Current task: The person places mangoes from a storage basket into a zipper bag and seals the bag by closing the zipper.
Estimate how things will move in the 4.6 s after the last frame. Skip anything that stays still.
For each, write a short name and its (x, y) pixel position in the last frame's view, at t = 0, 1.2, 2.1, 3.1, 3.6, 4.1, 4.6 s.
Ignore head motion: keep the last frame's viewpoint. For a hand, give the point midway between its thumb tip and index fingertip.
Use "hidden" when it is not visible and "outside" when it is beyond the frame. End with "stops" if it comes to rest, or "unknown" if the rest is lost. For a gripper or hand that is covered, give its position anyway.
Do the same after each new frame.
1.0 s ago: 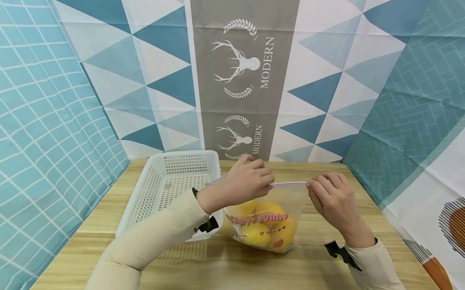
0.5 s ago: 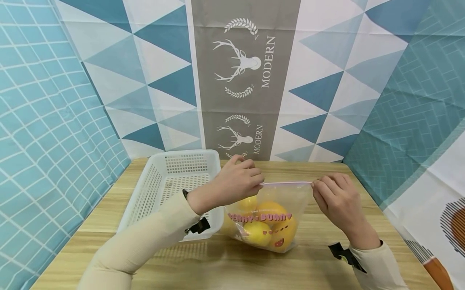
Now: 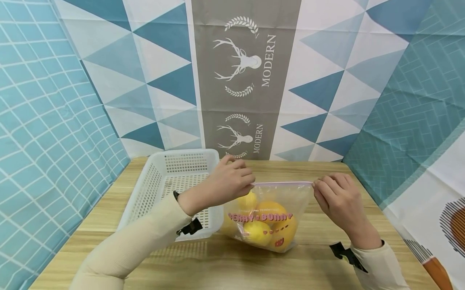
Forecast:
left hand: (248, 185) (226, 184) (212, 183) (208, 183) (210, 182) (211, 180) (215, 180)

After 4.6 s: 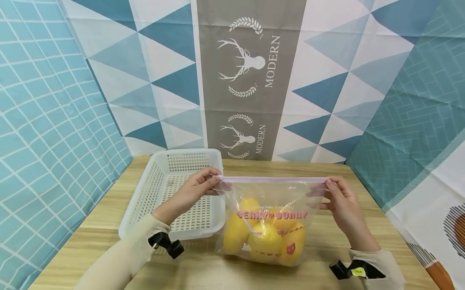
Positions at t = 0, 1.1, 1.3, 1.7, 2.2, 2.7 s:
clear zipper bag of mangoes: (267, 221) (262, 213) (262, 213) (261, 212) (261, 211) hidden
left hand: (217, 180) (220, 170) stops
right hand: (322, 185) (297, 170) (296, 170) (293, 171) (292, 170) unknown

